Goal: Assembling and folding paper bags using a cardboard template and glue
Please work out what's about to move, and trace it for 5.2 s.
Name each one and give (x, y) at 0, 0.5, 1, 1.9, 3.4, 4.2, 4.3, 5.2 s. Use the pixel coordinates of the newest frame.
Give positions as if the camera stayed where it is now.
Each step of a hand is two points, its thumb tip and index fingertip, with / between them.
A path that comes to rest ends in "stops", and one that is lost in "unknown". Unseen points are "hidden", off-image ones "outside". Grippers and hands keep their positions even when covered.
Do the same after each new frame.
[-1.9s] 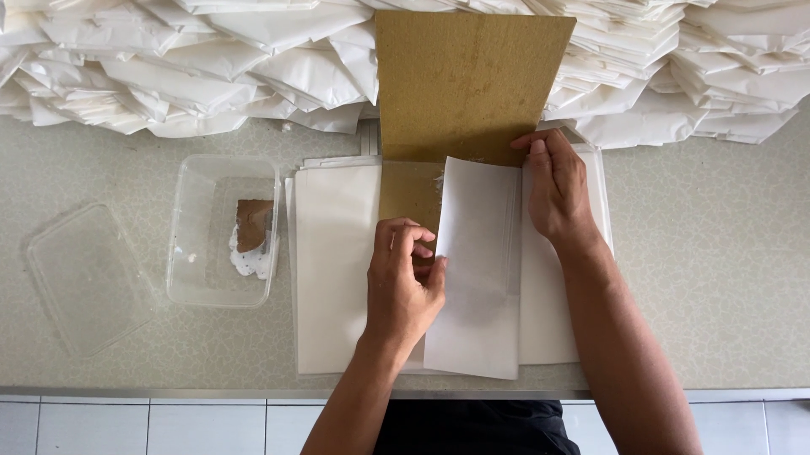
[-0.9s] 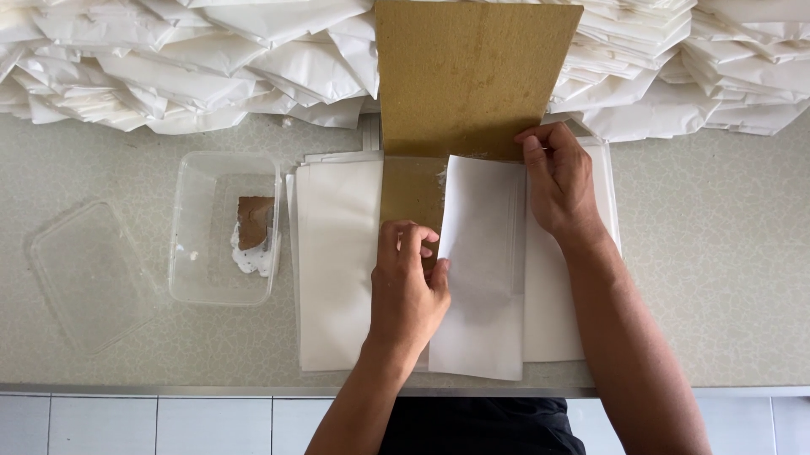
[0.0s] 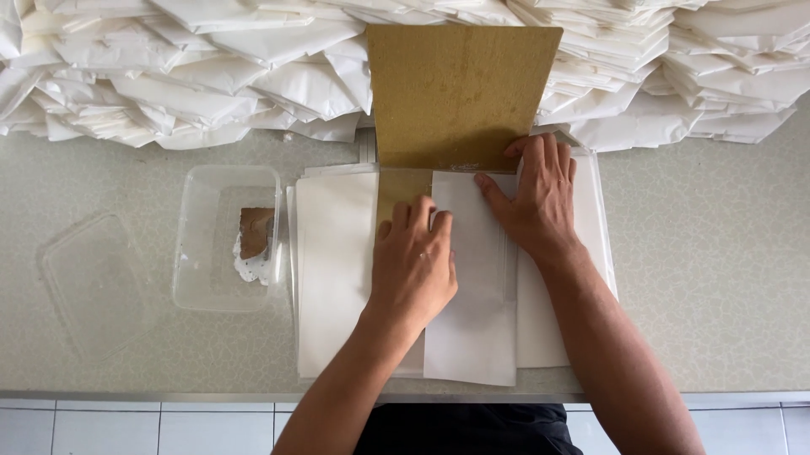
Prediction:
small brown cardboard glue spreader: (254, 231) (254, 231) (254, 231) (254, 231) (254, 231) (230, 241) (218, 239) (487, 178)
white paper sheet: (471, 278) (471, 280) (482, 280) (481, 283) (489, 290) (501, 280) (504, 281) (463, 281)
hinged brown cardboard template: (451, 153) (450, 155) (449, 158) (446, 158) (459, 156) (473, 152) (475, 151) (435, 156)
left hand: (443, 256)/(443, 224) (466, 235)/(474, 213) (457, 240)/(468, 228) (451, 241)/(469, 223) (472, 231)/(479, 213) (483, 216)/(484, 200) (485, 216)/(486, 199) (399, 181)/(403, 178)
right hand: (480, 183)/(513, 160) (514, 170)/(530, 171) (512, 165)/(528, 173) (517, 216)/(528, 227) (351, 234)/(354, 221) (248, 230)/(255, 230) (226, 228)/(241, 226) (511, 180)/(510, 178)

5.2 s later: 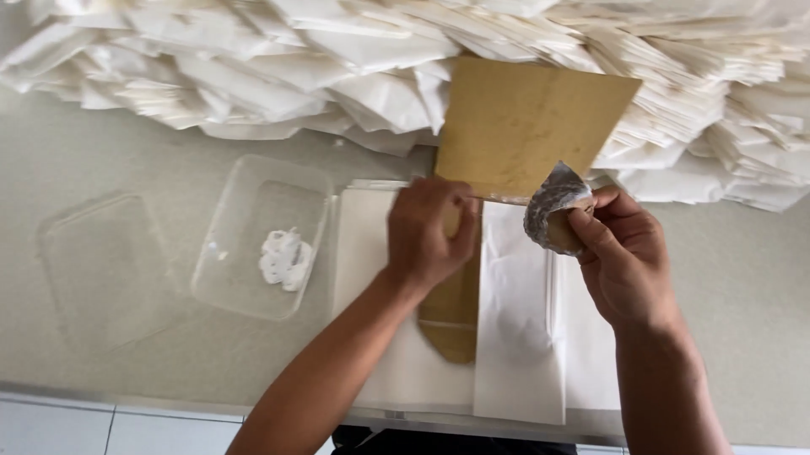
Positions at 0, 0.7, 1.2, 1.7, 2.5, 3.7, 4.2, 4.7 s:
small brown cardboard glue spreader: (557, 211) (543, 225) (539, 208) (499, 205) (507, 199) (264, 243) (282, 280) (277, 272)
white paper sheet: (520, 311) (522, 312) (523, 313) (524, 317) (520, 311) (511, 297) stops
hinged brown cardboard template: (509, 182) (505, 187) (507, 186) (506, 186) (502, 181) (490, 180) (491, 181) (501, 188)
left hand: (467, 202)/(472, 199) (482, 235)/(455, 163) (477, 237)/(456, 162) (450, 224)/(451, 157) (433, 194)/(443, 163) (432, 186)/(448, 164) (445, 185)/(447, 168) (453, 185)/(452, 167)
right hand: (581, 216)/(583, 214) (548, 236)/(553, 220) (552, 236)/(521, 215) (505, 232)/(484, 217) (534, 209)/(504, 200) (299, 224)/(271, 243) (272, 248)/(300, 268) (286, 247)/(260, 262)

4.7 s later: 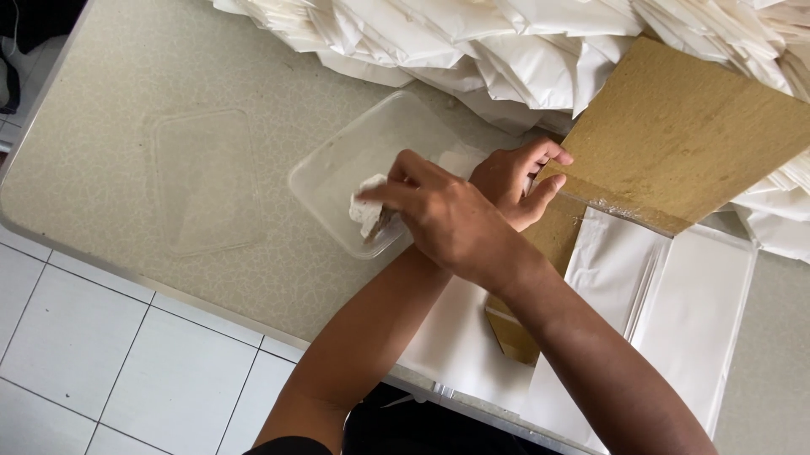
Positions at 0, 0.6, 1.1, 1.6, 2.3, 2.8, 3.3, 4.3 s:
small brown cardboard glue spreader: (378, 222) (401, 190) (727, 256) (652, 251) (581, 283) (578, 265) (580, 233) (585, 262)
clear plastic glue container: (373, 174) (388, 197) stops
white paper sheet: (605, 303) (605, 303) (605, 303) (605, 303) (614, 334) (617, 332) (620, 333) (606, 338)
left hand: (566, 180)/(571, 160) (559, 172)/(568, 158) (560, 188)/(563, 166) (551, 200)/(568, 165) stops
right hand: (395, 200)/(363, 207) (434, 179)/(407, 161) (741, 257)/(751, 255) (657, 254)/(648, 253) (603, 278)/(573, 293) (592, 265)/(569, 277) (609, 243)/(579, 248) (631, 284)/(587, 278)

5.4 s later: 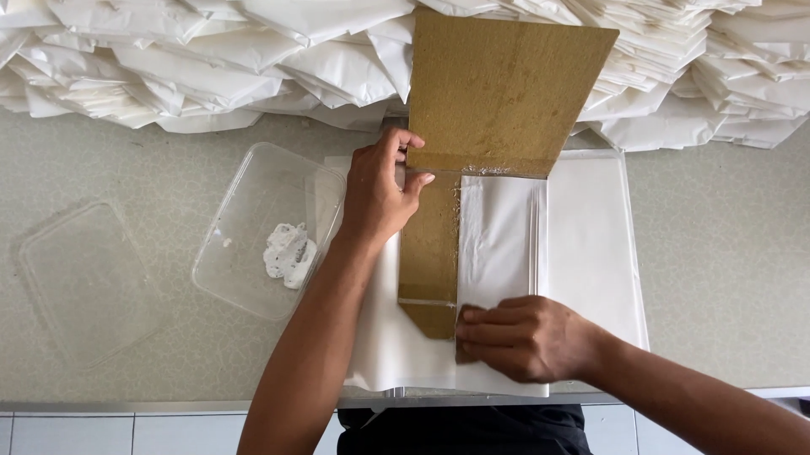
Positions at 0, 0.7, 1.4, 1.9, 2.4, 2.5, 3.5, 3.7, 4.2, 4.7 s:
small brown cardboard glue spreader: (467, 332) (265, 261) (295, 244) (487, 204) (478, 285) (479, 323) (458, 178) (457, 190) (483, 185) (476, 304)
white paper sheet: (501, 283) (506, 267) (506, 260) (511, 271) (510, 264) (510, 267) (514, 269) (516, 269) (516, 271) (507, 268)
right hand: (457, 350)/(468, 346) (280, 230)/(273, 259) (312, 240)/(293, 219) (503, 200)/(487, 210) (483, 298)/(477, 306) (479, 341)/(479, 346) (483, 174)/(462, 189) (480, 188)/(456, 200) (499, 190)/(480, 199) (485, 314)/(479, 326)

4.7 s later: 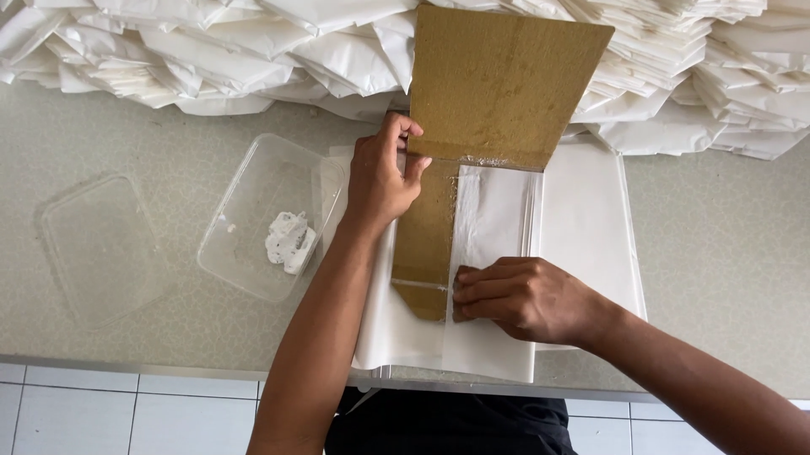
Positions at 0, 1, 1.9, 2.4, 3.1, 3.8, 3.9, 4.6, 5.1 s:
small brown cardboard glue spreader: (462, 293) (493, 224) (457, 298) (461, 320) (450, 353) (266, 236) (266, 238) (288, 240) (456, 262)
left hand: (426, 163)/(416, 136) (458, 188)/(410, 109) (447, 192)/(431, 147) (451, 190)/(435, 148) (454, 192)/(427, 147) (452, 190)/(432, 147) (452, 189)/(432, 146) (453, 191)/(434, 147) (444, 192)/(429, 147)
right hand: (470, 302)/(464, 314) (517, 216)/(489, 219) (459, 306)/(449, 316) (476, 321)/(458, 332) (448, 350)/(440, 355) (273, 213)/(284, 231) (276, 216)/(288, 234) (309, 234)/(291, 227) (474, 264)/(457, 277)

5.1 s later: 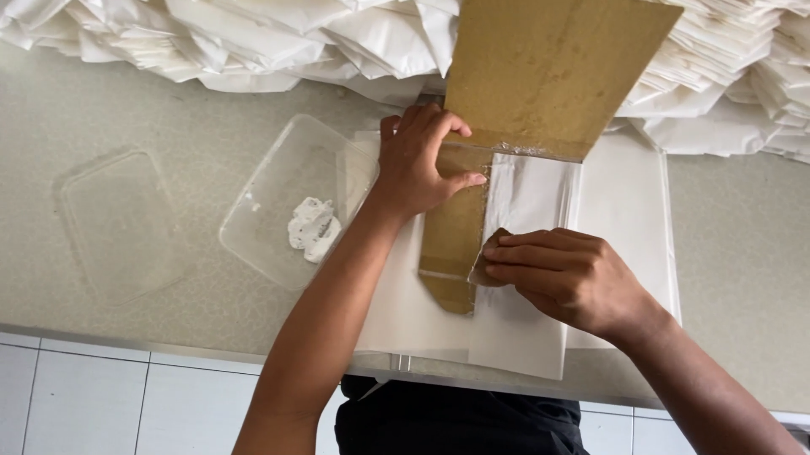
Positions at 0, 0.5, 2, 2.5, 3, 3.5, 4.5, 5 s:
small brown cardboard glue spreader: (489, 260) (495, 316) (506, 220) (481, 134) (286, 218) (317, 199) stops
clear plastic glue container: (294, 203) (294, 203) (294, 203) (294, 203) (294, 203) (294, 203) (294, 203) (266, 197)
left hand: (474, 184)/(462, 136) (484, 185)/(463, 139) (479, 183)/(466, 136) (456, 174)/(465, 135) (459, 174)/(459, 137) (456, 173)/(464, 136) (475, 163)/(457, 143) (444, 154)/(398, 171)
right hand: (509, 264)/(489, 276) (498, 336)/(481, 332) (526, 235)/(497, 226) (505, 148)/(484, 141) (313, 211)/(308, 219) (493, 148)/(490, 142) (607, 142)/(610, 135) (631, 130)/(608, 143)

